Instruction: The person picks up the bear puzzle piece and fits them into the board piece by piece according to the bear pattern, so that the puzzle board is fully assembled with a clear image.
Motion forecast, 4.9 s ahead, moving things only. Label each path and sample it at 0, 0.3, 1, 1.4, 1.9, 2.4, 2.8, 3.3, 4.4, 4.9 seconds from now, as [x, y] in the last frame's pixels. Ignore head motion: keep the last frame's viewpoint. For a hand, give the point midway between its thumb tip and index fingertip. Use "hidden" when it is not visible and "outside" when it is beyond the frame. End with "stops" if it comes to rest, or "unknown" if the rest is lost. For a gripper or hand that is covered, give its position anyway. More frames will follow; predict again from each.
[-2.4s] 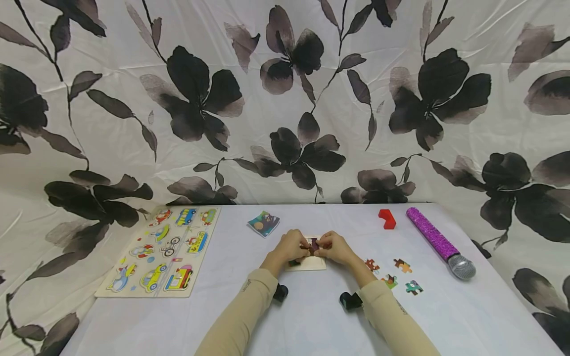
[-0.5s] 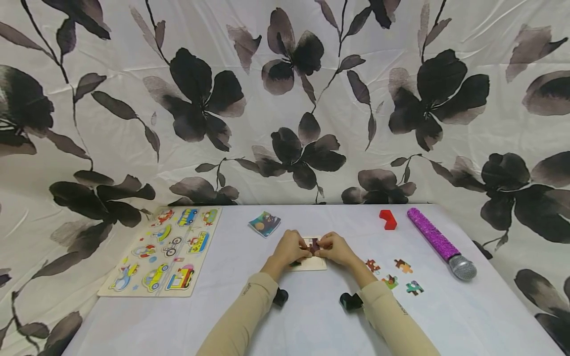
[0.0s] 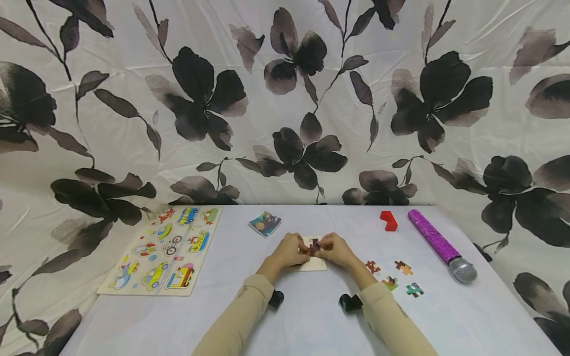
reddish-brown bear face puzzle piece: [373, 267] [373, 267] [373, 267] [373, 267] [373, 267] [373, 267] [373, 267] [371, 266] [336, 231] [332, 225]
left hand: [300, 253] [298, 253] [293, 247] [284, 251] [283, 252] unknown
right hand: [308, 247] [308, 247] [308, 248] [308, 247] [308, 247] [327, 247] [354, 259] [358, 267] [330, 229] [326, 227]

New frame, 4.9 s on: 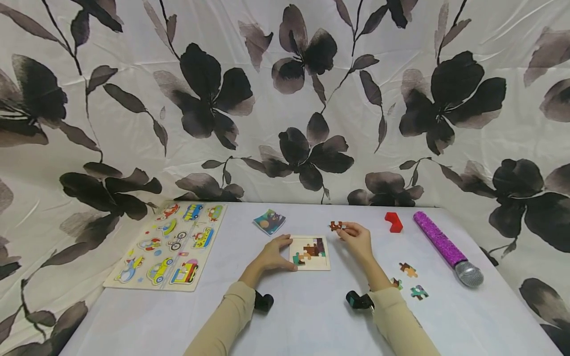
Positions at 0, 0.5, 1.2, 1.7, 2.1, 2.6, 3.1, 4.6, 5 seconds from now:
reddish-brown bear face puzzle piece: [337, 225] [338, 230] [318, 236] [313, 238] stops
right hand: [330, 227] [329, 221] [310, 232] [303, 236] stops

